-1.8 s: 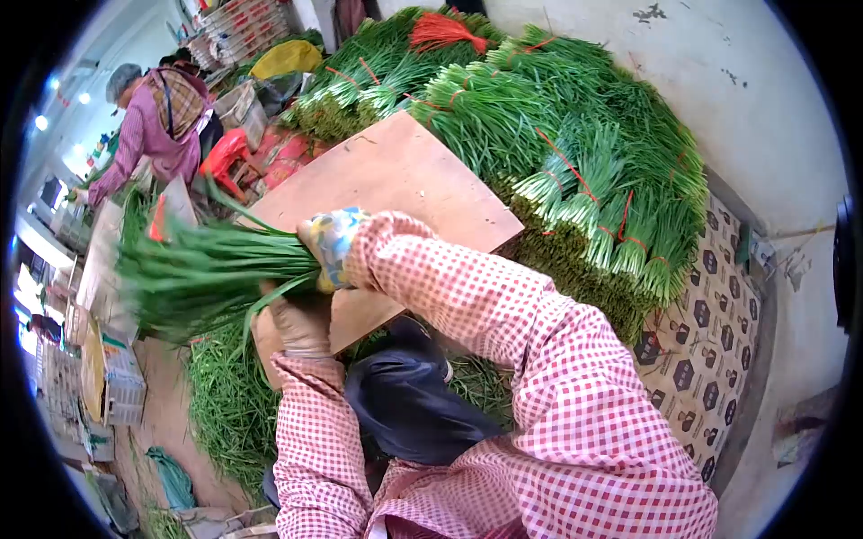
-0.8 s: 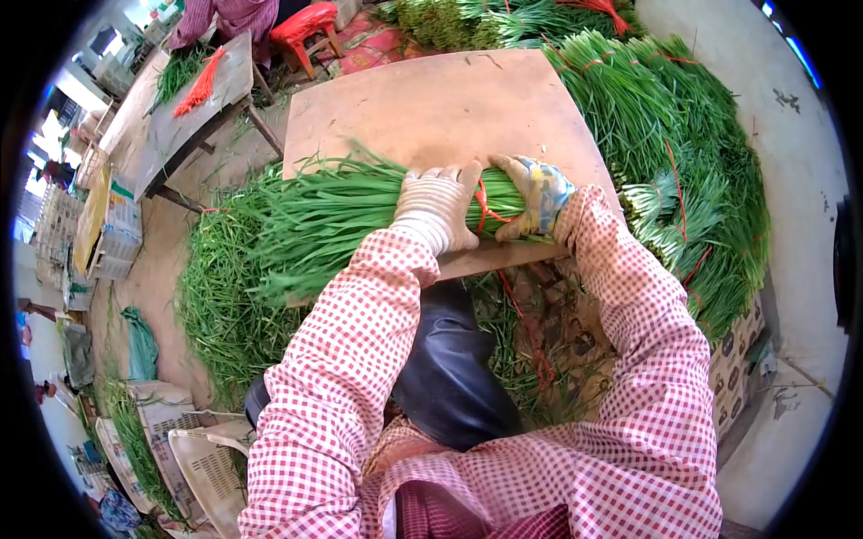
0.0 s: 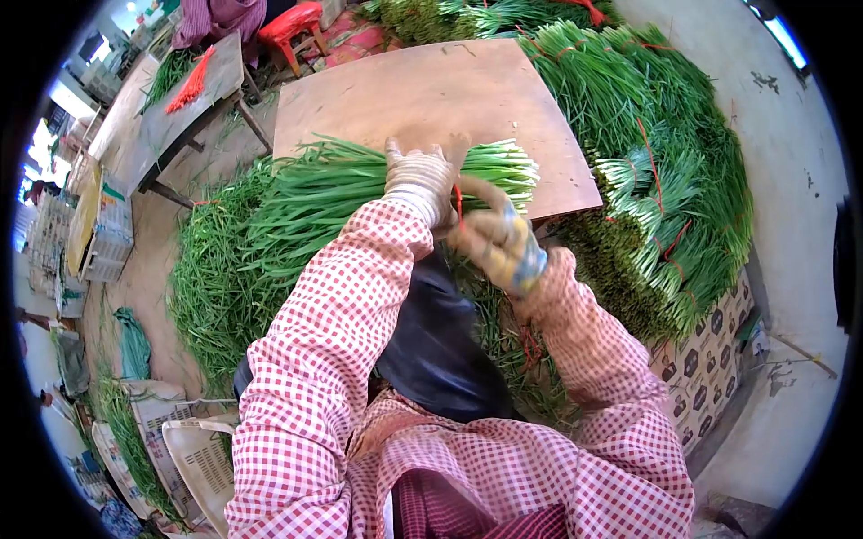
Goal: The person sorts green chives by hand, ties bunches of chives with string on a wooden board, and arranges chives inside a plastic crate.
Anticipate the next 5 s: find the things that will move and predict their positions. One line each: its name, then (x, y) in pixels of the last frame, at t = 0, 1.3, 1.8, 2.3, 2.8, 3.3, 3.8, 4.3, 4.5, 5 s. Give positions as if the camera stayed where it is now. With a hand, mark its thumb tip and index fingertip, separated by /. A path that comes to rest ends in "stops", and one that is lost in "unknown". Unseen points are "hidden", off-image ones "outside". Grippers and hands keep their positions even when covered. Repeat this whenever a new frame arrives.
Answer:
tied bunch of green chives: (384, 186) (220, 255) (276, 319) (288, 341) (303, 337) (289, 343) (314, 290) (281, 376) (293, 375) (298, 372)
red string knotted around chives: (458, 202) (284, 320) (302, 362) (323, 393) (355, 418) (301, 362) (302, 291) (295, 399) (325, 410) (340, 424)
left hand: (460, 216)/(453, 146) (267, 286)/(245, 229) (263, 379)/(253, 358) (282, 394)/(294, 340) (345, 393)/(315, 339) (261, 324)/(290, 305) (260, 401)/(272, 370) (275, 376)/(306, 359) (312, 384)/(329, 366) (323, 399)/(332, 363)
right hand: (463, 240)/(462, 230) (466, 377)/(463, 361) (352, 403)/(317, 329) (368, 409)/(344, 344) (301, 322)/(295, 297) (322, 379)/(322, 324) (398, 285)/(341, 291) (360, 435)/(368, 413) (377, 455)/(396, 436) (404, 455)/(415, 447)

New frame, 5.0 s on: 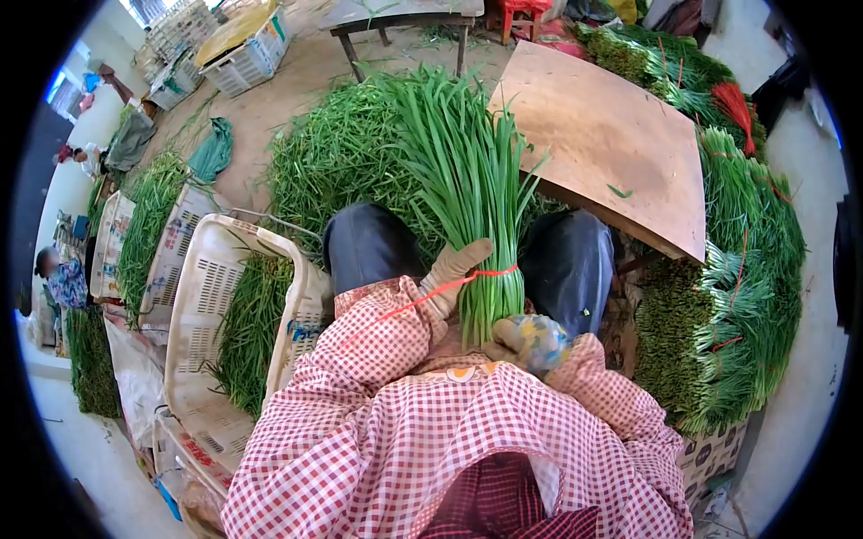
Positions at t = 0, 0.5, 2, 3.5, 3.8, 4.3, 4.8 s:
tied bunch of green chives: (479, 209) (528, 149) (737, 326) (728, 348) stops
red string knotted around chives: (483, 274) (552, 236) (725, 325) (718, 375) stops
red plastic string: hidden hidden (600, 316) (600, 316) (600, 316) (600, 309) (625, 326)
left hand: (487, 242)/(498, 227) (546, 195)/(566, 194) (633, 237)/(661, 204) (627, 225)/(665, 205) (636, 228)/(669, 210) stops
right hand: (494, 349)/(506, 347) (553, 282)/(569, 195) (723, 329)/(731, 349) (559, 400)/(559, 401) (570, 395)/(569, 397) (567, 377)/(560, 381) (591, 421)/(587, 422)

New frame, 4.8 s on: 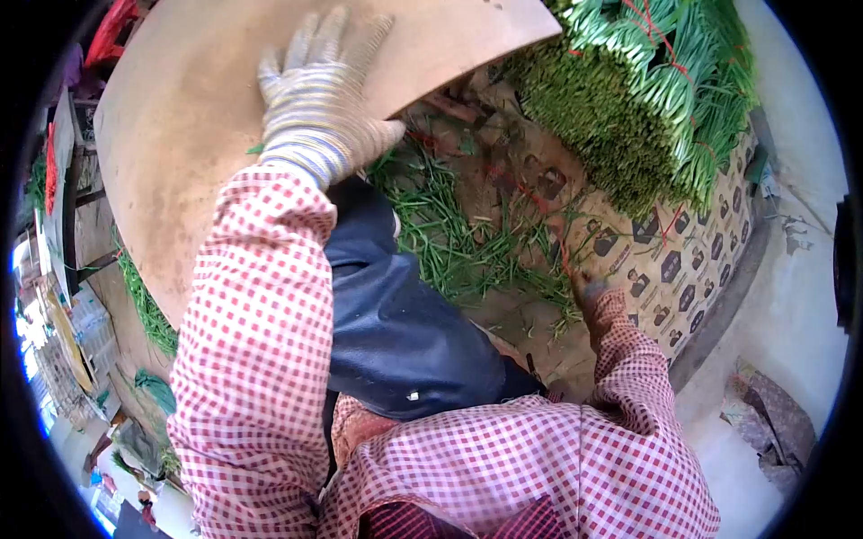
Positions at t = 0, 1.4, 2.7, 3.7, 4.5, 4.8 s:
red plastic string: (519, 189) (242, 127) hidden hidden hidden hidden
white plastic crate: hidden (286, 458) (325, 458) (313, 449) (321, 461) (321, 461)
loose bunch of green chives: hidden hidden hidden (288, 432) (297, 449) (299, 451)
left hand: (380, 113)/(384, 13) (292, 475)/(278, 477) (350, 497)/(348, 491) (293, 434)/(289, 426) (299, 449)/(293, 444) (290, 456)/(288, 444)
right hand: (580, 280)/(579, 276) (212, 164)/(197, 77) (258, 452)/(260, 460) (261, 453)/(257, 460) (254, 467)/(250, 466) (268, 480)/(257, 455)

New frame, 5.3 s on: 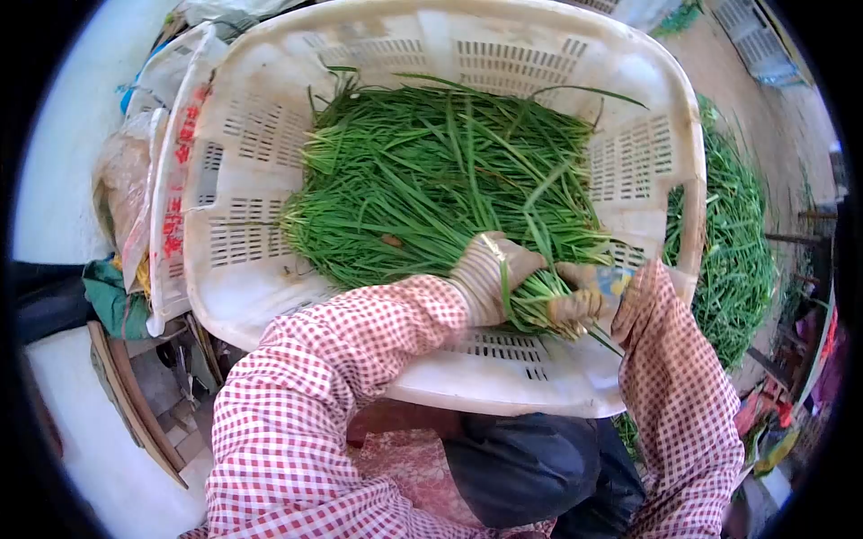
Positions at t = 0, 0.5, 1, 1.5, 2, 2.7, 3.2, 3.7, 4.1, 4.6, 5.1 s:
loose bunch of green chives: (492, 263) (489, 261) (813, 322) (747, 438) (681, 493) (637, 528) hidden hidden hidden outside hidden
left hand: (513, 307)/(532, 272) (509, 312)/(538, 234) (447, 266)/(462, 232) (652, 518)/(680, 475) outside/(657, 481) (674, 530)/(688, 503) unknown
right hand: (541, 320)/(539, 277) (542, 331)/(534, 275) (744, 471)/(761, 443) (665, 514)/(676, 495) outside/(617, 531) outside/(616, 538) unknown

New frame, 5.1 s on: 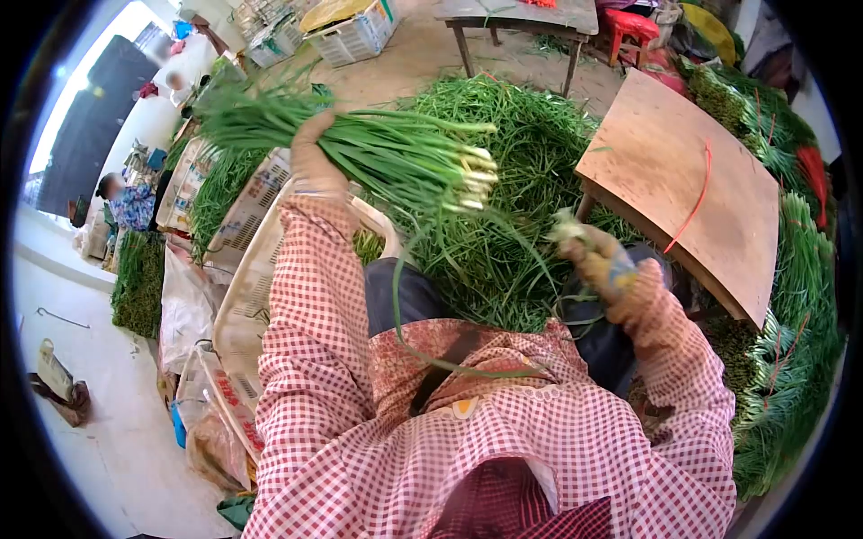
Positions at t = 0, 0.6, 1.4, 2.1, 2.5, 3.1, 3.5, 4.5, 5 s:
loose bunch of green chives: (357, 146) (378, 149) (393, 192) (378, 203) (380, 205) (400, 206) (374, 199) (406, 222) (375, 232)
left hand: (329, 111)/(340, 108) (363, 116)/(377, 109) (346, 170)/(354, 159) (340, 179)/(352, 176) (363, 180)/(384, 175) (367, 173)/(379, 169) (322, 169)/(341, 162) (353, 199)/(363, 193) (319, 226)/(322, 201)
right hand: (570, 238)/(562, 236) (525, 157)/(494, 156) (495, 202)/(511, 158) (528, 213)/(527, 205) (494, 210)/(492, 197) (518, 200)/(527, 179) (561, 173)/(554, 182) (500, 237)/(504, 206) (552, 263)/(540, 269)

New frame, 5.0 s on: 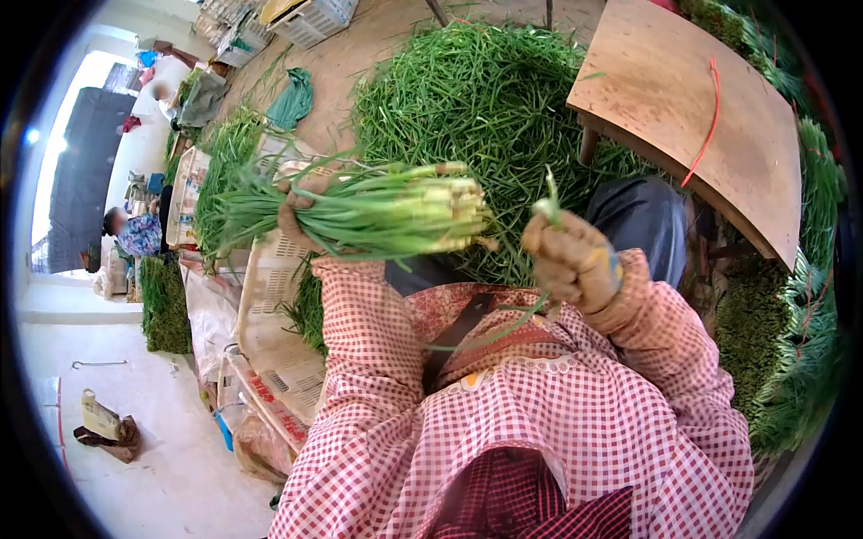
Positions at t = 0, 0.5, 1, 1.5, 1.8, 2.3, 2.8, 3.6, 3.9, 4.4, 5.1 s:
loose bunch of green chives: (353, 213) (373, 213) (372, 222) (305, 228) (323, 233) (315, 242) (289, 263) (313, 253) (321, 263) (318, 263) (341, 216)
left hand: (295, 220)/(291, 195) (320, 181)/(329, 162) (325, 193)/(327, 161) (245, 225)/(238, 182) (271, 230)/(267, 191) (281, 237)/(270, 199) (246, 283)/(219, 244) (284, 262)/(262, 217) (268, 265)/(246, 226) (250, 258)/(236, 226) (301, 200)/(311, 191)
right hand: (545, 219)/(533, 228) (482, 277)/(445, 209) (474, 305)/(487, 285) (525, 216)/(532, 205) (414, 224)/(421, 213) (416, 226)/(425, 221) (520, 231)/(523, 214) (407, 220)/(407, 227) (421, 261)/(430, 256) (430, 253)/(423, 239) (539, 257)/(548, 250)

